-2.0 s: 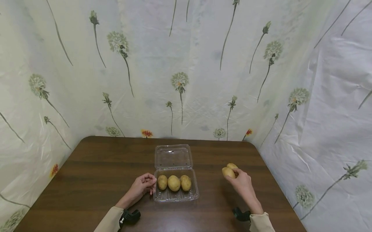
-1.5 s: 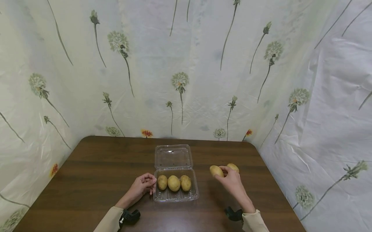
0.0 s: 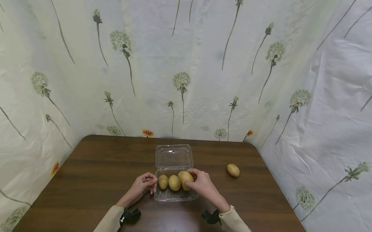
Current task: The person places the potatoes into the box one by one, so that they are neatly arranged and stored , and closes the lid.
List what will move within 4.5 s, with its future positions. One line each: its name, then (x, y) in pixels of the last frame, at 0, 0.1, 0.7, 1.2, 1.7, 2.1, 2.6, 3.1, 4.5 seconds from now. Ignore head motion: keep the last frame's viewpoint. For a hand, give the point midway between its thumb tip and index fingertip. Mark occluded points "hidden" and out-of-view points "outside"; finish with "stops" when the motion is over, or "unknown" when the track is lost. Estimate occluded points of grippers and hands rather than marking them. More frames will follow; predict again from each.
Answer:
yellow potato: (185, 177) (184, 178) (177, 183) (173, 186) (170, 189) (168, 192) stops
right hand: (192, 174) (190, 175) (183, 179) (180, 182) (175, 185) (174, 188) (175, 189) (177, 189) (187, 181)

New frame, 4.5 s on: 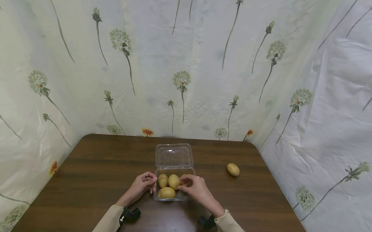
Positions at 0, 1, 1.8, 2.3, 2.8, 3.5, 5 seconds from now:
right hand: (187, 180) (207, 171) (229, 163) (237, 160) (241, 163) (241, 165) (241, 167)

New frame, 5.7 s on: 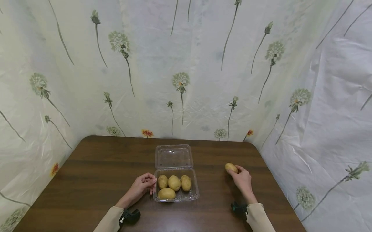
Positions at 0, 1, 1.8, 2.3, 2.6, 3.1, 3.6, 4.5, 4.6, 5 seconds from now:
yellow potato: (231, 169) (219, 167) (203, 171) (195, 176) (192, 180) (189, 184) (185, 190) (183, 193) stops
right hand: (237, 166) (225, 164) (210, 168) (202, 173) (199, 177) (196, 180) (192, 186) (190, 189) stops

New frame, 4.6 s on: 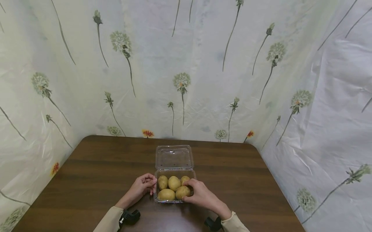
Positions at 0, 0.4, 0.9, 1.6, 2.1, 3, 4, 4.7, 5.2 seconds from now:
right hand: (190, 189) (189, 188) (190, 188) (193, 189) (194, 190) (194, 188) (194, 185) (192, 182) (194, 176)

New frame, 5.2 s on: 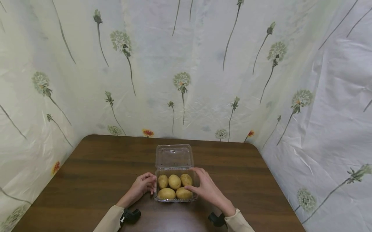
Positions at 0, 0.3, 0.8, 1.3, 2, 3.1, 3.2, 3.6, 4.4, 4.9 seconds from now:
clear plastic box with hinged lid: (176, 173) (176, 173) (176, 173) (176, 173) (175, 172) (176, 181) (176, 183) stops
left hand: (164, 177) (163, 175) (160, 161) (160, 156) (161, 152) (165, 159) (167, 161) (169, 170) (164, 181) (164, 186)
right hand: (194, 175) (196, 173) (202, 160) (205, 154) (204, 150) (202, 160) (202, 162) (201, 172) (204, 184) (202, 186)

